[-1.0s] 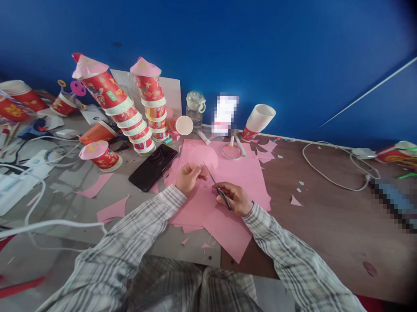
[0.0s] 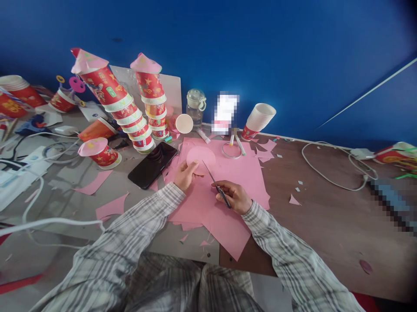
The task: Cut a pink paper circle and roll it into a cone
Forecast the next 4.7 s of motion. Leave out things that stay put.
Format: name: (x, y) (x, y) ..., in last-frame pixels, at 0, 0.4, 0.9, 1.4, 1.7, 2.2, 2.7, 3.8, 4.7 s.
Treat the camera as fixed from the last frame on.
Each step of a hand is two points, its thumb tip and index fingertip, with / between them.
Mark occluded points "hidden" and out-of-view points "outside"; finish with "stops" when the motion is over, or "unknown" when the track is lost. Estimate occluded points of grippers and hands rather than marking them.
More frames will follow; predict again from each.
black-handled scissors: (218, 186) (219, 185) (219, 187) (218, 186) (218, 186) (217, 186) (217, 186) (223, 170) (226, 173)
left hand: (198, 161)/(199, 164) (200, 162)/(199, 166) (201, 162)/(202, 167) (202, 162)/(202, 168) (201, 162)/(201, 167) (201, 162)/(201, 166) (199, 161)/(199, 165) (206, 167)/(205, 170) (208, 169)/(205, 174)
right hand: (206, 197)/(210, 189) (207, 198)/(211, 189) (207, 198)/(210, 190) (207, 198)/(210, 190) (207, 198)/(210, 190) (207, 198)/(210, 190) (208, 198)/(211, 191) (226, 176)/(225, 164) (210, 166)/(218, 169)

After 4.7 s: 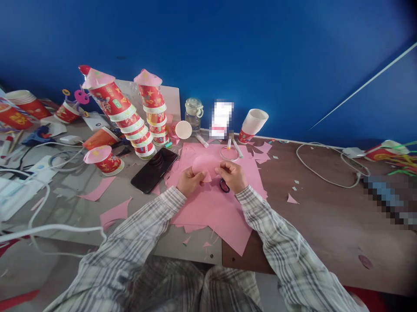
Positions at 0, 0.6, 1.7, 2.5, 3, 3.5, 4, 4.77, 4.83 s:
pink paper circle: (206, 167) (208, 171) (209, 167) (209, 166) (208, 169) (210, 186) (211, 185) (210, 184) (209, 182)
left hand: (208, 172)/(205, 177) (209, 173)/(208, 170) (210, 174)/(205, 180) (208, 172)/(206, 179) (207, 175)/(206, 178) (201, 178)/(210, 175) (202, 172)/(205, 166) stops
right hand: (210, 169)/(218, 172) (210, 166)/(213, 170) (208, 167)/(219, 178) (207, 165)/(217, 179) (205, 169)/(216, 179) (211, 170)/(209, 171) (209, 178)/(210, 168) (210, 172)/(210, 166) (210, 170)/(210, 165)

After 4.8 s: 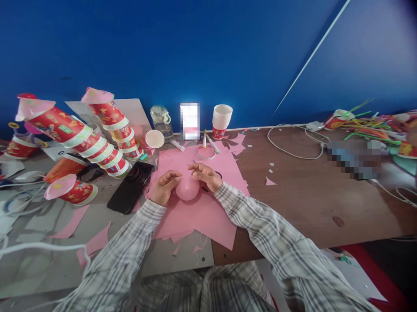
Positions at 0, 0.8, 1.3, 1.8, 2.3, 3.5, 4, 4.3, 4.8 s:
pink paper circle: (188, 187) (188, 178) (184, 179) (187, 178) (184, 184) stops
white glue stick: (178, 145) (178, 145) (178, 145) (178, 145) (178, 145) (196, 173) (191, 179) (204, 163) (197, 167)
left hand: (180, 179)/(180, 175) (178, 180)/(181, 173) (180, 179)/(178, 172) (180, 184)/(186, 174) (181, 190)/(191, 183) (185, 185)/(175, 169) (181, 184)/(181, 176) (170, 178)/(170, 174) (176, 176)/(178, 172)
right hand: (186, 176)/(188, 170) (190, 176)/(196, 181) (192, 167)/(199, 173) (194, 169)/(198, 167) (198, 163)/(200, 164) (194, 167)/(206, 173) (193, 172)/(201, 178) (205, 155)/(213, 163) (202, 167)/(199, 165)

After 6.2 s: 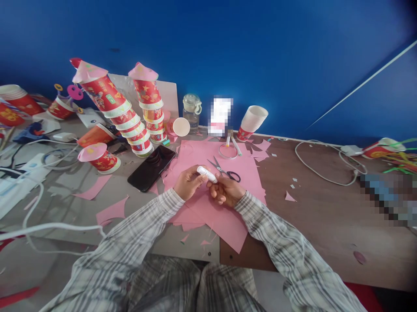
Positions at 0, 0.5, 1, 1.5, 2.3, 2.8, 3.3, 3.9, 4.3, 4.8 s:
white glue stick: (207, 174) (205, 172) (204, 172) (204, 172) (206, 174) (206, 173) (206, 173) (231, 167) (219, 170) (227, 167)
left hand: (207, 177)/(208, 170) (205, 174)/(207, 169) (203, 172)/(206, 169) (203, 171)/(205, 168) (204, 173)/(207, 170) (204, 172)/(207, 170) (205, 172)/(208, 170) (198, 177)/(208, 175) (207, 187)/(209, 175) (206, 193)/(206, 176)
right hand: (207, 172)/(211, 188) (209, 179)/(210, 180) (207, 175)/(208, 186) (207, 178)/(210, 182) (204, 169)/(208, 188) (205, 167)/(208, 187) (212, 172)/(208, 179) (226, 161)/(231, 166) (213, 170)/(214, 169) (225, 163)/(225, 166)

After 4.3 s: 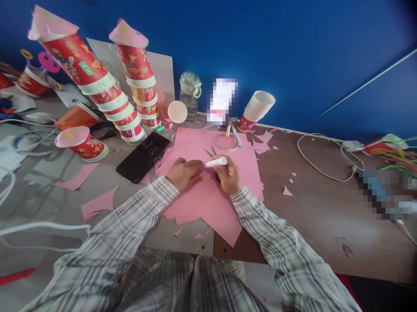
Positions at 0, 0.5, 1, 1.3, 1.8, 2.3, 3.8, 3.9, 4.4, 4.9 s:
pink paper circle: (201, 172) (201, 172) (201, 172) (202, 169) (204, 172) (203, 182) (206, 177) stops
black-handled scissors: (218, 161) (218, 161) (218, 161) (218, 161) (218, 161) (218, 161) (218, 161) (218, 161) (220, 171) (229, 152)
white glue stick: (216, 162) (226, 159) (225, 157) (226, 157) (233, 154) (233, 155) (243, 147) (243, 146) (229, 152) (251, 141)
left hand: (202, 179)/(205, 166) (202, 185)/(203, 167) (202, 180)/(199, 176) (199, 165)/(198, 165) (198, 165)/(197, 163) (203, 195)/(210, 195) (201, 183)/(204, 175) stops
right hand: (210, 162)/(212, 161) (224, 155)/(223, 158) (224, 152)/(224, 156) (223, 151)/(222, 156) (234, 145)/(231, 152) (233, 146)/(228, 152) (235, 148)/(236, 144) (236, 150)/(239, 141) (227, 163)/(219, 154) (246, 150)/(241, 139)

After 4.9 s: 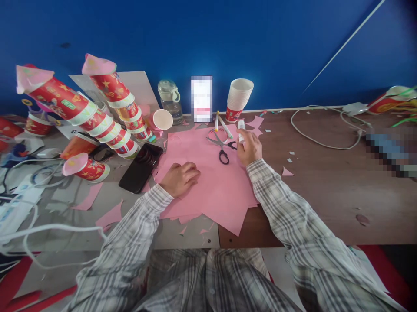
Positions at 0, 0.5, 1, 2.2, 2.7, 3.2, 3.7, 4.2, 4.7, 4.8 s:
white glue stick: (241, 131) (223, 148) (210, 164) (209, 170) (208, 168) (211, 167) (210, 166) (211, 165) (212, 165) (212, 170)
right hand: (239, 141)/(232, 131) (218, 144)/(220, 147) (202, 165)/(209, 165) (201, 173)/(206, 171) (201, 171)/(207, 169) (204, 168)/(209, 167) stops

